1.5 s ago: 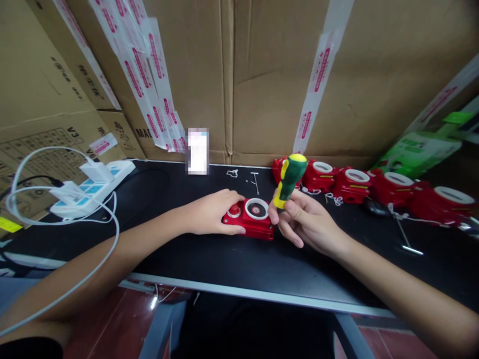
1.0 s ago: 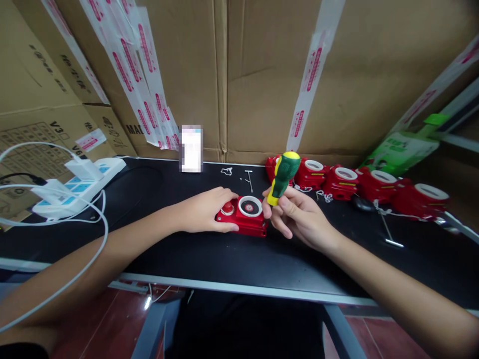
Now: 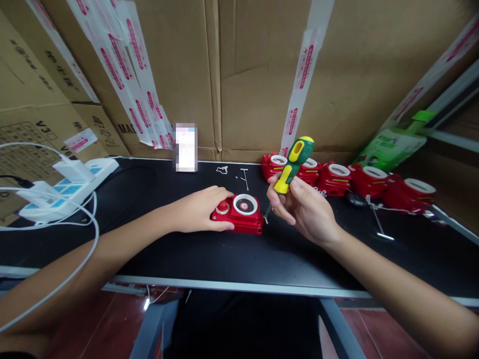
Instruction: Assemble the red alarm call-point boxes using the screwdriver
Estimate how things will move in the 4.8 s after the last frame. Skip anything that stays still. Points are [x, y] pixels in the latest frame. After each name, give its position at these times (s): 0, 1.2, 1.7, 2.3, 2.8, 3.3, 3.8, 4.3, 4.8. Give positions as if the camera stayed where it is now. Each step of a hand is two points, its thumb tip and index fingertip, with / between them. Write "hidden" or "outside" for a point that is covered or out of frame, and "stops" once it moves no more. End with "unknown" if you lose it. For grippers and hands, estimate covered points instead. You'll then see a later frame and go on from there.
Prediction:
red alarm call-point box: [237, 213] [239, 215] [237, 215] [237, 215] [237, 215] [237, 215] [237, 215] [229, 224] [236, 216]
green and yellow screwdriver: [288, 176] [296, 199] [298, 204] [311, 194] [315, 184] [312, 184] [289, 215] [276, 220] [299, 187]
small silver screw: [266, 220] [243, 218] [244, 222] hidden hidden [241, 177] stops
left hand: [234, 228]/[235, 203] [243, 227]/[244, 213] [242, 221]/[240, 220] [228, 174]/[227, 175] [238, 175]/[241, 177] [223, 184]/[228, 187] [207, 218]/[225, 196] [218, 235]/[231, 190] [217, 220]/[237, 192]
right hand: [288, 180]/[270, 182] [308, 190]/[277, 202] [310, 194]/[275, 206] [325, 183]/[290, 196] [322, 173]/[295, 187] [316, 156]/[298, 182] [271, 192]/[284, 222] [262, 198]/[271, 226] [301, 170]/[289, 180]

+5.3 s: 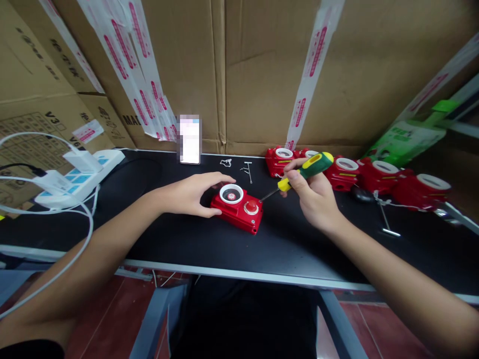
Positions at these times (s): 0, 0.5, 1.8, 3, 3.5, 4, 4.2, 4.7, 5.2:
red alarm call-point box: [237, 207] [238, 208] [240, 212] [246, 215] [247, 219] [252, 216] [254, 216] [254, 213] [249, 220]
left hand: [220, 212]/[236, 184] [220, 213]/[236, 185] [224, 217]/[239, 192] [228, 223]/[245, 195] [228, 222]/[246, 197] [236, 232]/[243, 199] [239, 233]/[244, 200] [239, 227]/[248, 196] [230, 228]/[246, 200]
right hand: [287, 170]/[290, 172] [287, 171]/[288, 173] [275, 189]/[281, 183] [271, 196]/[277, 188] [275, 205]/[276, 193] [275, 186]/[281, 170] [274, 184]/[286, 171] [273, 179]/[282, 184] [276, 195]/[276, 193]

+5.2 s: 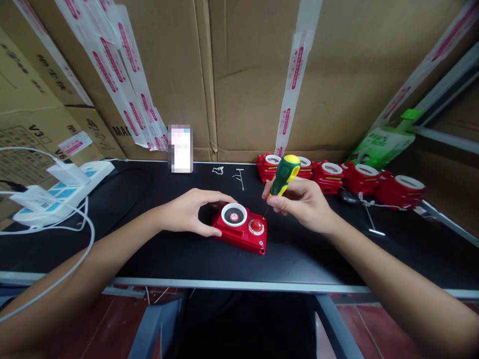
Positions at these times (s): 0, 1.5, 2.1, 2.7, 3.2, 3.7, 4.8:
red alarm call-point box: [242, 227] [244, 222] [243, 222] [242, 221] [242, 221] [242, 222] [238, 217]
green and yellow screwdriver: [280, 183] [281, 181] [279, 176] [277, 179] [277, 181] [276, 179] [272, 175]
right hand: [265, 202]/[265, 200] [258, 196]/[264, 189] [262, 192]/[279, 185] [263, 198]/[269, 186] [269, 196]/[262, 183] [259, 199]/[267, 186] [266, 193]/[263, 181]

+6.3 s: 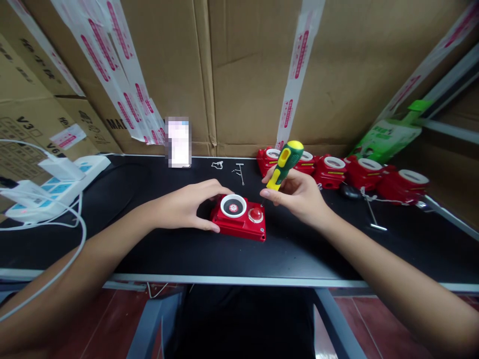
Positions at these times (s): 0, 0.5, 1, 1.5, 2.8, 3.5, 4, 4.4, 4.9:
right hand: [259, 197]/[264, 183] [262, 196]/[270, 178] [264, 188]/[265, 176] [262, 195]/[269, 181] [262, 197]/[268, 179] [265, 193]/[266, 174] [269, 190]/[267, 168] [270, 188]/[262, 170] [272, 190]/[266, 167]

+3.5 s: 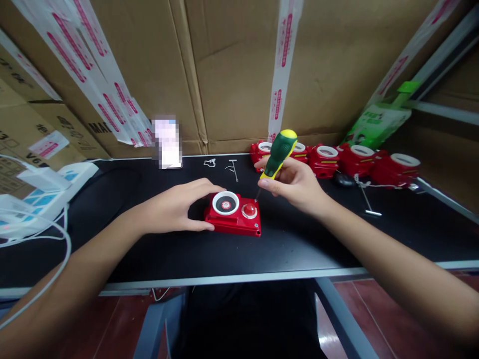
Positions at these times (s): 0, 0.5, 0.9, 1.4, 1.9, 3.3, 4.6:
right hand: [257, 189]/[257, 169] [260, 186]/[258, 163] [261, 183]/[252, 165] [263, 185]/[257, 162] [258, 191]/[257, 170] [263, 183]/[265, 165] [266, 179]/[261, 165]

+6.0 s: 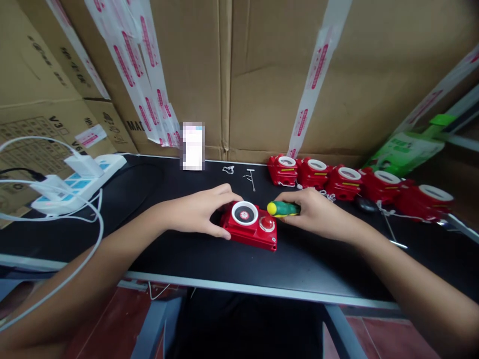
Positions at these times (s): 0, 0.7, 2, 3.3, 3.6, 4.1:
red alarm call-point box: [250, 225] [242, 222] [240, 212] stops
green and yellow screwdriver: [288, 209] [252, 164] [293, 184] [287, 184] [294, 189] [282, 187]
left hand: [231, 239]/[247, 208] [221, 231]/[238, 207] [222, 231]/[228, 208] [223, 231]/[225, 209] [223, 232]/[225, 209] [222, 233]/[233, 200]
right hand: [277, 216]/[273, 212] [255, 170]/[255, 170] [273, 177]/[270, 186] [263, 182]/[269, 194] [282, 176]/[291, 170] [266, 203]/[288, 179]

